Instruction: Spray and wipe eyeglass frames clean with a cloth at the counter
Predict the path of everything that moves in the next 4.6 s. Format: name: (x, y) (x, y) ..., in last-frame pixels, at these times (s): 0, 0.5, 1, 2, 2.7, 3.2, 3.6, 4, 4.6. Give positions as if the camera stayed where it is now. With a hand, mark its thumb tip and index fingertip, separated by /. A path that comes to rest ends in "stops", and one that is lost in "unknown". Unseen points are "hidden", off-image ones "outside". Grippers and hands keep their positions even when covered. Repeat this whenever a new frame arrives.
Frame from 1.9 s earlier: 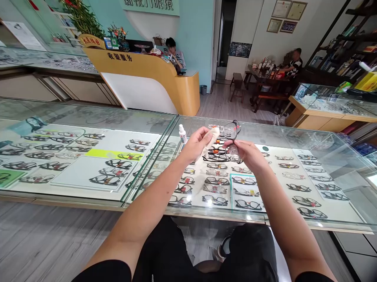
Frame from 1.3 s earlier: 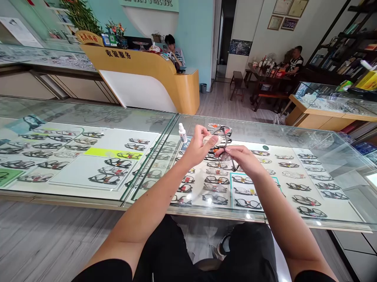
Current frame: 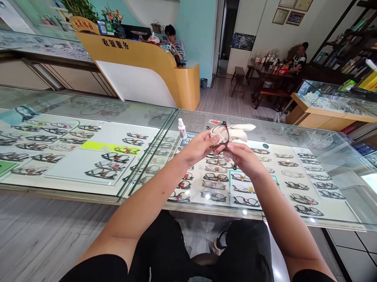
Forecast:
cream cleaning cloth: (231, 134) (225, 136) (226, 137) (220, 132) (215, 139) (225, 138) (222, 140) stops
left hand: (224, 137)/(222, 141) (226, 139)/(222, 138) (227, 142)/(220, 145) (216, 136)/(223, 130) (218, 130)/(220, 138) (228, 143)/(222, 142) (219, 130)/(220, 139) (224, 138)/(220, 139) (216, 128)/(219, 140)
right hand: (228, 144)/(218, 151) (225, 146)/(217, 152) (226, 145)/(218, 151) (230, 143)/(221, 149) (221, 151)/(216, 159) (225, 145)/(219, 153) (221, 148)/(215, 156) (220, 149)/(215, 153) (219, 151)/(214, 156)

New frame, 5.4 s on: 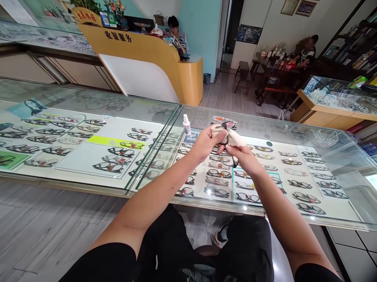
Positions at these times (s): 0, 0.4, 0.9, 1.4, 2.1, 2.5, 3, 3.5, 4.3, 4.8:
dark eyeglasses with red tag: (227, 146) (229, 143) (234, 138) (242, 140) (237, 139) (238, 137) (234, 137) stops
cream cleaning cloth: (227, 136) (229, 134) (226, 125) (227, 118) (226, 135) (226, 144) (228, 148) (237, 152) stops
left hand: (229, 132)/(224, 134) (231, 138)/(227, 134) (219, 120)/(223, 123) (220, 138)/(226, 116) (230, 136)/(231, 137) (237, 144)/(234, 145) (236, 142)/(234, 146) (241, 156)/(238, 148) (236, 140)/(233, 138) (238, 148)/(235, 140)
right hand: (224, 146)/(218, 151) (229, 143)/(222, 150) (235, 138)/(226, 146) (242, 137)/(235, 141) (247, 136)/(245, 151) (240, 139)/(236, 138) (238, 139)/(232, 139) (238, 139)/(233, 138) (234, 138)/(230, 137) (235, 139)/(230, 139)

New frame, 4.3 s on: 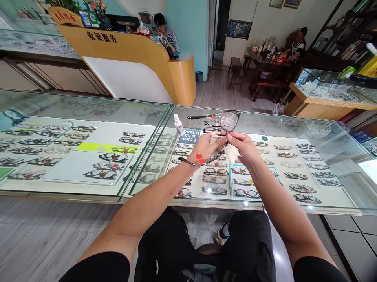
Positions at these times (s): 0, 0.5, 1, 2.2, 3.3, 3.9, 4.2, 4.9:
dark eyeglasses with red tag: (224, 135) (224, 135) (225, 135) (222, 133) (246, 127) (232, 131) (230, 132) (232, 129)
cream cleaning cloth: (227, 148) (228, 147) (228, 147) (221, 150) (221, 134) (227, 146) (228, 149) (231, 149)
left hand: (227, 138)/(226, 135) (230, 145)/(228, 138) (231, 149)/(229, 136) (223, 141)/(217, 149) (221, 133)/(224, 131) (229, 138)/(228, 142) (233, 145)/(226, 144) (237, 155)/(231, 148)
right hand: (226, 136)/(222, 135) (227, 137)/(222, 137) (228, 136)/(225, 137) (228, 137)/(218, 136) (243, 132)/(246, 134) (231, 133)/(228, 136) (229, 136)/(226, 136) (234, 130)/(232, 135)

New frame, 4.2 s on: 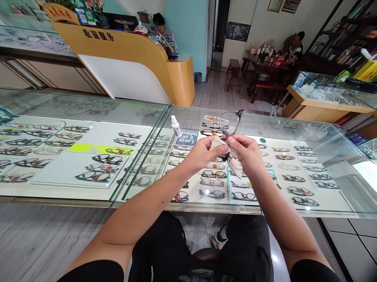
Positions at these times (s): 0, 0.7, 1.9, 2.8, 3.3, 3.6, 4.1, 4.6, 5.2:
dark eyeglasses with red tag: (229, 136) (231, 133) (226, 136) (228, 134) (251, 136) (247, 139) (228, 151) (219, 149) (220, 150)
cream cleaning cloth: (226, 153) (229, 152) (226, 153) (221, 148) (217, 134) (214, 129) (218, 133) stops
left hand: (231, 149)/(225, 147) (235, 159)/(230, 151) (231, 149)/(224, 148) (223, 143)/(220, 145) (209, 122)/(218, 128) (207, 122)/(214, 123) (222, 137)/(224, 133) (223, 139)/(222, 137) (224, 143)/(222, 139)
right hand: (227, 140)/(225, 139) (232, 134)/(231, 138) (227, 136)/(225, 139) (232, 137)/(225, 133) (262, 129)/(258, 122) (251, 130)/(249, 129) (224, 142)/(226, 145) (220, 143)/(221, 145) (219, 142)/(220, 147)

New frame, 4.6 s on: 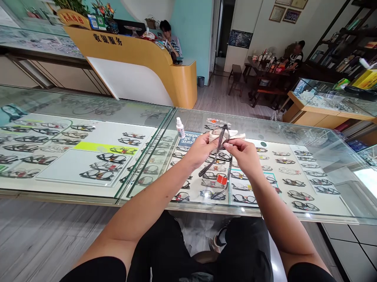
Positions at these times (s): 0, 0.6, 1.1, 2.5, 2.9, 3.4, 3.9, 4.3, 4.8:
dark eyeglasses with red tag: (223, 150) (224, 151) (219, 155) (223, 151) (221, 152) (237, 138) (241, 142) stops
cream cleaning cloth: (223, 136) (224, 136) (222, 139) (219, 138) (216, 140) (202, 126) (193, 134) (188, 141) (183, 149)
left hand: (227, 140)/(226, 139) (228, 144)/(226, 141) (226, 137)/(218, 141) (223, 145)/(219, 139) (223, 137)/(214, 142) (206, 119)/(202, 125) (201, 134)/(191, 142) (195, 150)/(192, 148) (224, 141)/(231, 142)
right hand: (224, 144)/(224, 146) (223, 143)/(223, 148) (218, 150)/(222, 154) (221, 146)/(225, 150) (219, 148)/(223, 151) (236, 136)/(237, 140) (237, 135)/(238, 137) (237, 135)/(238, 135) (236, 139)/(231, 138)

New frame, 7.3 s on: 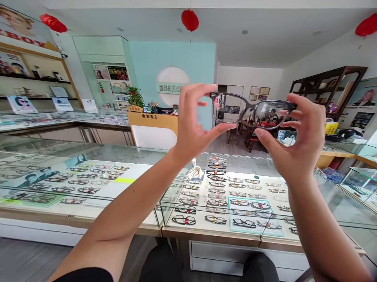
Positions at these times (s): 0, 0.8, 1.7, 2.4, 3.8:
dark eyeglasses with red tag: (250, 110) (235, 121) (217, 155) (219, 158) (222, 161)
left hand: (235, 136)/(215, 87) (225, 142)/(209, 106) (216, 160)/(207, 151) (216, 164)/(210, 157) (215, 164)/(221, 170)
right hand: (258, 133)/(288, 97) (243, 137)/(264, 113) (223, 160)/(229, 153) (223, 162)/(229, 157) (220, 164)/(219, 161)

